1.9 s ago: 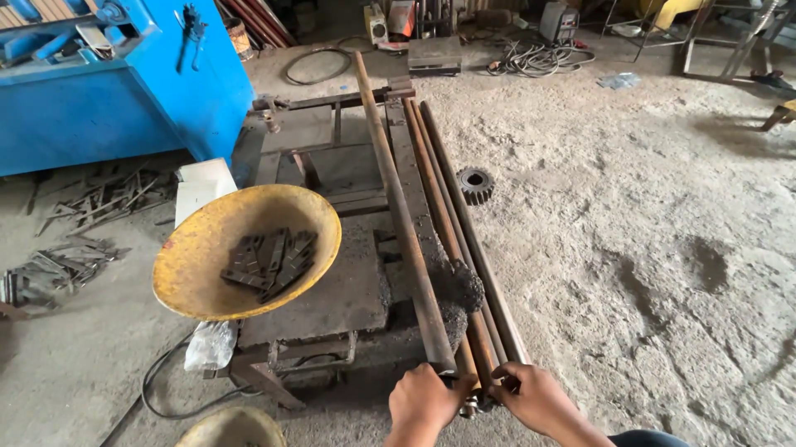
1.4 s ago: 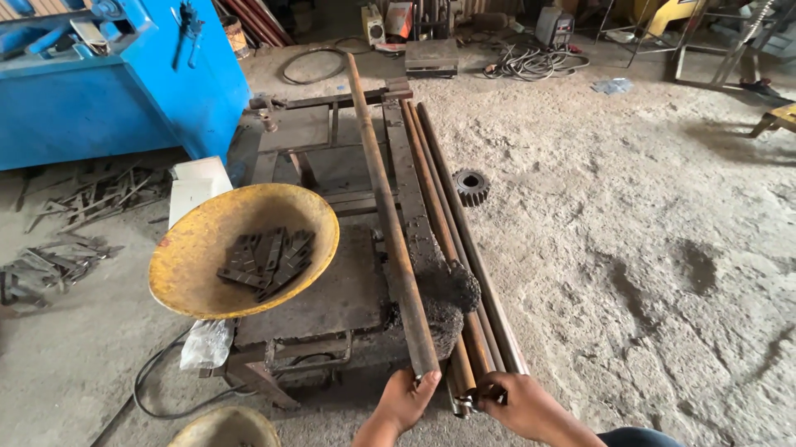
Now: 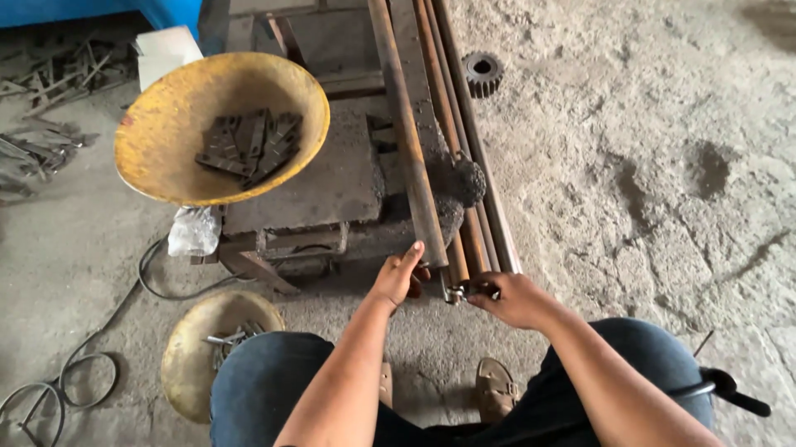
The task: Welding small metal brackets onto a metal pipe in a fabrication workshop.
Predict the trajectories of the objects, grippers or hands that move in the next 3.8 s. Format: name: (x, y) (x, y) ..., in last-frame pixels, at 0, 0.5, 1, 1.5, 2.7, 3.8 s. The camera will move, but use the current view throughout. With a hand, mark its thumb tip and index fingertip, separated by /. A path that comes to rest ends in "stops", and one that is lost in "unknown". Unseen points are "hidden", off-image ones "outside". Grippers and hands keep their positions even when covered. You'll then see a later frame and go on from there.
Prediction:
long rusty metal pipe: (400, 109) (395, 110) (397, 127) (401, 128) (404, 132) (297, 1)
left hand: (418, 243)/(427, 271) (428, 251)/(429, 269) (430, 254)/(430, 270) (417, 243)/(429, 267) (410, 243)/(422, 262) (238, 175)/(249, 184)
right hand: (470, 301)/(473, 287) (465, 304)/(467, 285) (464, 304)/(463, 286) (465, 304)/(466, 285) (464, 307)/(463, 287) (495, 313)/(495, 298)

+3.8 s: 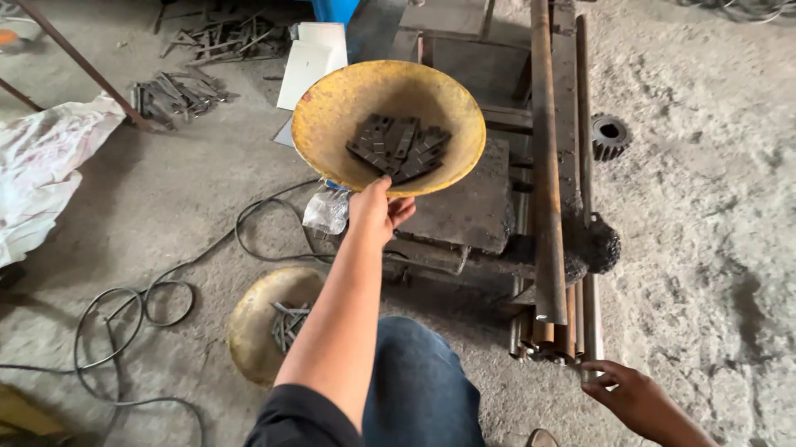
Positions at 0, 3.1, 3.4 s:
bright yellow bowl: (388, 128) (605, 251) (549, 232)
left hand: (383, 174)/(384, 185) (374, 145)/(357, 156) (492, 226)/(480, 198)
right hand: (584, 386)/(584, 369) (628, 403)/(621, 367) (596, 350)/(582, 328)

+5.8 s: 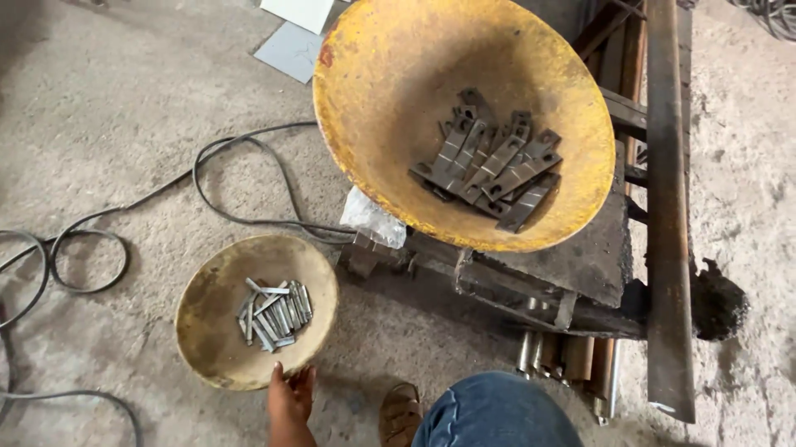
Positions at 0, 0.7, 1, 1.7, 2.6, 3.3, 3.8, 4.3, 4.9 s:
faded yellow shallow bowl: (256, 312) (131, 248) outside outside outside (363, 40) (287, 243) (267, 299) (270, 319)
bunch of silver metal bars: (275, 313) (167, 245) outside (427, 58) (511, 142) stops
left hand: (275, 365)/(289, 363) (193, 329)/(177, 308) (109, 187)/(63, 138) (325, 80)/(271, 12) (406, 58)/outside (454, 196)/(450, 128) unknown

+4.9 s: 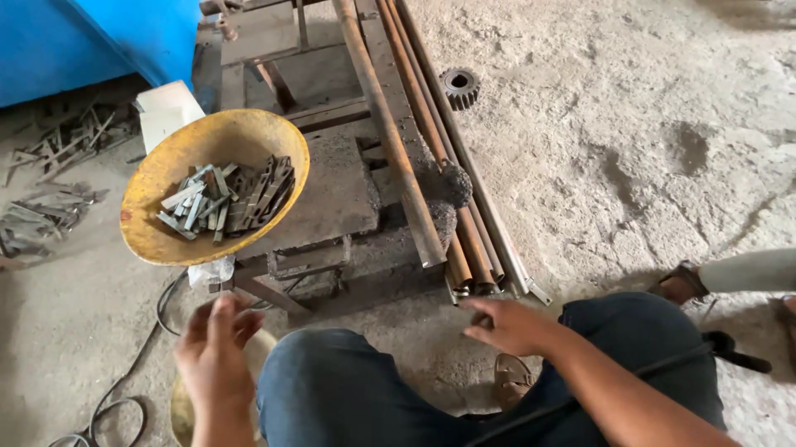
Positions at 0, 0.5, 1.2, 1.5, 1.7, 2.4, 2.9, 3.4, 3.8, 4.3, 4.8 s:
black welding electrode holder: (724, 348) (724, 348) (724, 348) (723, 352) (744, 311) (564, 256) (564, 247) (549, 243) (544, 242) stops
left hand: (220, 304)/(234, 302) (561, 361)/(560, 293) (497, 351)/(484, 340) (496, 356)/(482, 338) (525, 379)/(513, 368) (427, 277)/(421, 300) (435, 267)/(426, 283) (428, 246)/(424, 267) (422, 234)/(420, 250) (404, 231)/(416, 248) (419, 236)/(425, 251)
right hand: (467, 332)/(462, 302) (601, 259)/(528, 257) (790, 357)/(759, 355) (753, 329)/(711, 327) (781, 282)/(729, 283) (523, 256)/(567, 227) (531, 251)/(558, 237) (522, 252)/(553, 236) (518, 256)/(546, 240) (518, 260)/(558, 238) (515, 261)/(546, 241)

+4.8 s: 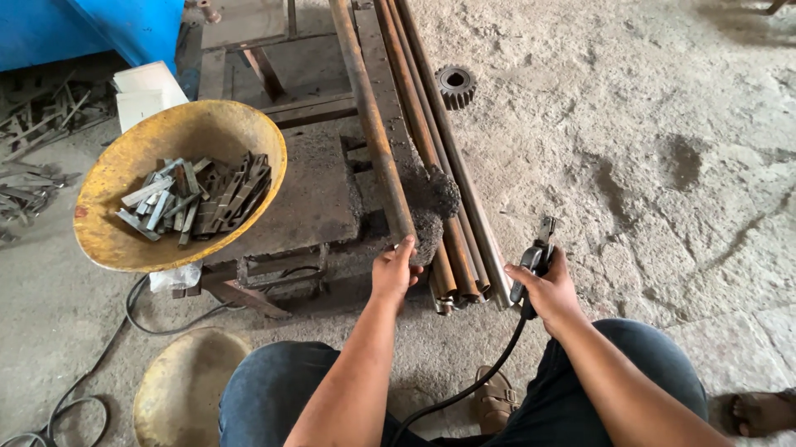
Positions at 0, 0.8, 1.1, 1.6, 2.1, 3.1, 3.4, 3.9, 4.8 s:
left hand: (410, 239)/(415, 254) (390, 238)/(403, 254) (390, 236)/(403, 252) (366, 240)/(348, 224) (218, 234)/(212, 232) (358, 224)/(417, 210) (333, 273)/(519, 234) (413, 262)/(401, 204) (198, 260)/(210, 240)
right hand: (508, 270)/(541, 249) (506, 272)/(553, 248) (506, 269)/(542, 247) (508, 271)/(533, 259) (507, 273)/(535, 257) (511, 266)/(534, 248) (506, 266)/(540, 242) (507, 267)/(533, 243) (502, 272)/(514, 255)

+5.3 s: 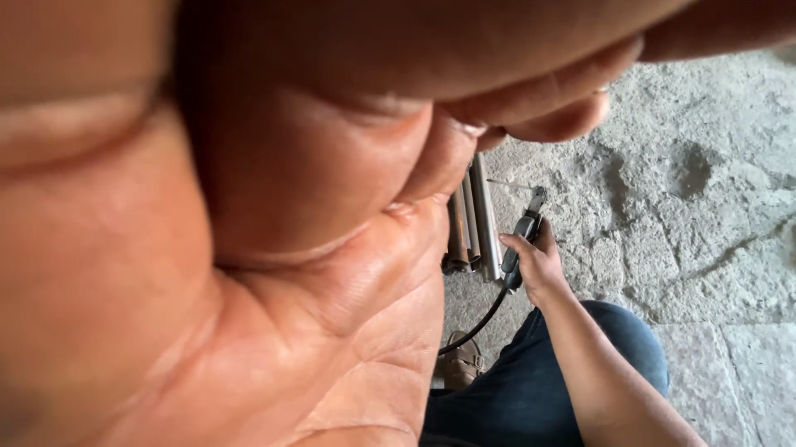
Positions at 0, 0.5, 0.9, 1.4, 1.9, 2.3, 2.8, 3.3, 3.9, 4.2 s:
black welding electrode holder: (524, 233) (519, 225) (522, 232) (527, 226) (487, 240) (469, 240) (471, 245) (483, 247) (489, 245) (477, 250)
left hand: (302, 117)/(305, 46) (338, 174)/(322, 77) (362, 168)/(355, 156) (386, 198)/(376, 207) (414, 205)/(410, 189) (422, 216)/(427, 212) (417, 214)/(422, 210) (421, 221)/(428, 216) (425, 227)/(428, 222) (419, 228)/(420, 228)
right hand: (504, 238)/(542, 217) (497, 230)/(534, 209) (501, 234)/(519, 220) (506, 226)/(534, 216) (469, 264)/(489, 227) (450, 257)/(488, 217) (458, 256)/(487, 223) (465, 255)/(493, 227) (466, 262)/(495, 230) (459, 258)/(491, 229)

